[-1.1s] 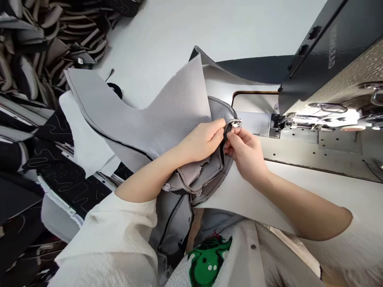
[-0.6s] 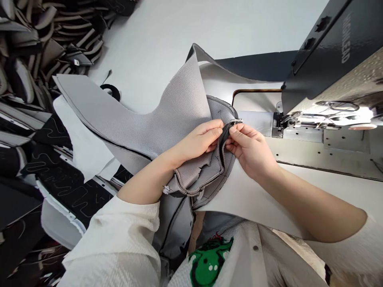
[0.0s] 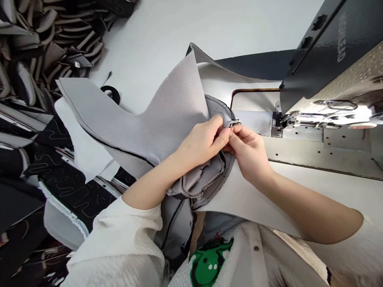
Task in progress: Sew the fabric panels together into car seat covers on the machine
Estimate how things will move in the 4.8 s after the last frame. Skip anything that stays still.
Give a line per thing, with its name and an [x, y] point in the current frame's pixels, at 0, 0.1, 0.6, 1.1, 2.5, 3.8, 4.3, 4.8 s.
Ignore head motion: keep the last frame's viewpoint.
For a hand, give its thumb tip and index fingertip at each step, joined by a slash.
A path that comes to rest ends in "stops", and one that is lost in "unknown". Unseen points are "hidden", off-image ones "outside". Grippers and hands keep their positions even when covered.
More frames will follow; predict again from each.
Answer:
gray fabric seat cover piece: [171, 125] [171, 125] [172, 124] [170, 124] [172, 127] [168, 136] [167, 140] [120, 147]
left hand: [229, 132]/[217, 137] [229, 132]/[218, 137] [227, 123]/[215, 135] [225, 123]/[214, 134] [229, 128]/[218, 140] [229, 174]/[230, 155] [187, 193]/[183, 175] outside
right hand: [224, 130]/[228, 137] [224, 131]/[228, 137] [226, 129]/[229, 135] [224, 130]/[229, 135] [227, 130]/[235, 140] [237, 127]/[241, 132] [237, 139]/[236, 128] [213, 156]/[211, 148]

